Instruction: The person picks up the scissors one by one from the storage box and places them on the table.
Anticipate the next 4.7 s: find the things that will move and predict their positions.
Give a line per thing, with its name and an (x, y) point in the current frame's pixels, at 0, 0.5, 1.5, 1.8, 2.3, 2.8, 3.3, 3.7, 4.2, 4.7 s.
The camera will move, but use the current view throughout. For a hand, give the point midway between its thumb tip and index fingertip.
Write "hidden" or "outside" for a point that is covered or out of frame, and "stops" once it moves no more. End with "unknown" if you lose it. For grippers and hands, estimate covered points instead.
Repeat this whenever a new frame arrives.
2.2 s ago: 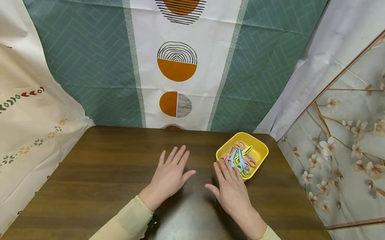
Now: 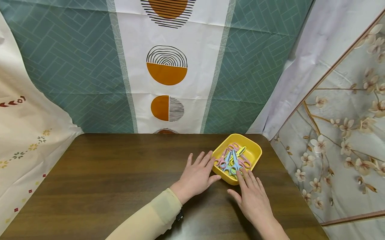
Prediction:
yellow storage box: (237, 158) (236, 158) (230, 157) (225, 156) (216, 156) (208, 157) (202, 158) (198, 159) (193, 160) (187, 160)
left hand: (216, 167) (218, 171) (214, 174) (211, 175) (205, 178) (200, 181) (193, 181) (187, 178) (182, 180) (174, 184)
right hand: (231, 181) (231, 183) (228, 183) (226, 183) (220, 185) (215, 187) (209, 188) (205, 189) (202, 190) (197, 188)

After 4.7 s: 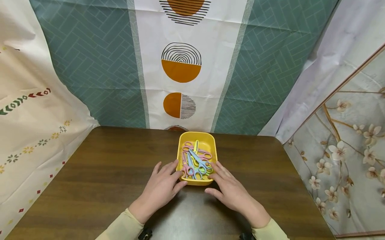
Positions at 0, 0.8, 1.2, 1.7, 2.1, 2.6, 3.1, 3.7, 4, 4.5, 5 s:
left hand: (183, 181) (177, 179) (178, 178) (188, 174) (189, 175) (190, 174) (189, 172) (187, 170) (187, 171) (188, 171) (192, 169)

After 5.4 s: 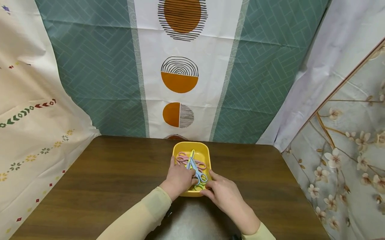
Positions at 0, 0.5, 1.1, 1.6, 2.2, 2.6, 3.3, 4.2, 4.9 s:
pink scissors: hidden (185, 164) (186, 165) (183, 163) (175, 158) (162, 157) (148, 159) (140, 160) (140, 162)
left hand: (194, 179) (190, 176) (184, 175) (182, 175) (176, 170) (162, 169) (148, 170) (139, 173) (139, 174)

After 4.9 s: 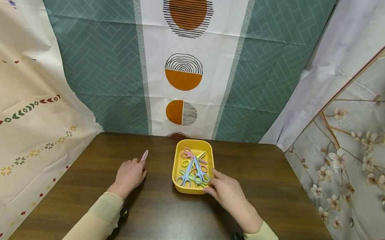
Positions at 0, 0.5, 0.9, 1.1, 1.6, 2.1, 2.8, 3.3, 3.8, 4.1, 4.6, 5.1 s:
pink scissors: (143, 159) (142, 161) (142, 162) (141, 161) (135, 156) (124, 151) (114, 147) (110, 146) (106, 145) stops
left hand: (142, 171) (145, 175) (146, 177) (145, 176) (140, 170) (129, 165) (120, 159) (116, 157) (113, 156) (114, 157) (112, 156) (115, 151)

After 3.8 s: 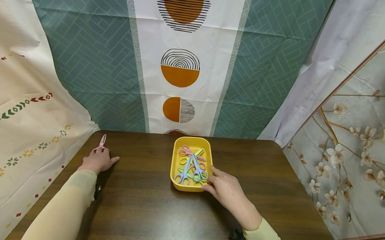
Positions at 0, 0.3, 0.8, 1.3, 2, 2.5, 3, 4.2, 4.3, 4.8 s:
left hand: (110, 155) (110, 156) (109, 155) (112, 150) (128, 148) (140, 150) (149, 151) (175, 159) (177, 160) (185, 162)

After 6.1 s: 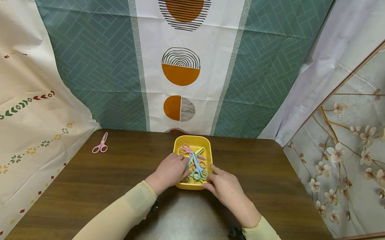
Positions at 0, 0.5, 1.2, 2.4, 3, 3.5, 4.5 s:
blue scissors: (189, 164) (189, 164) (191, 162) (191, 160) (192, 160) (192, 159) (194, 158)

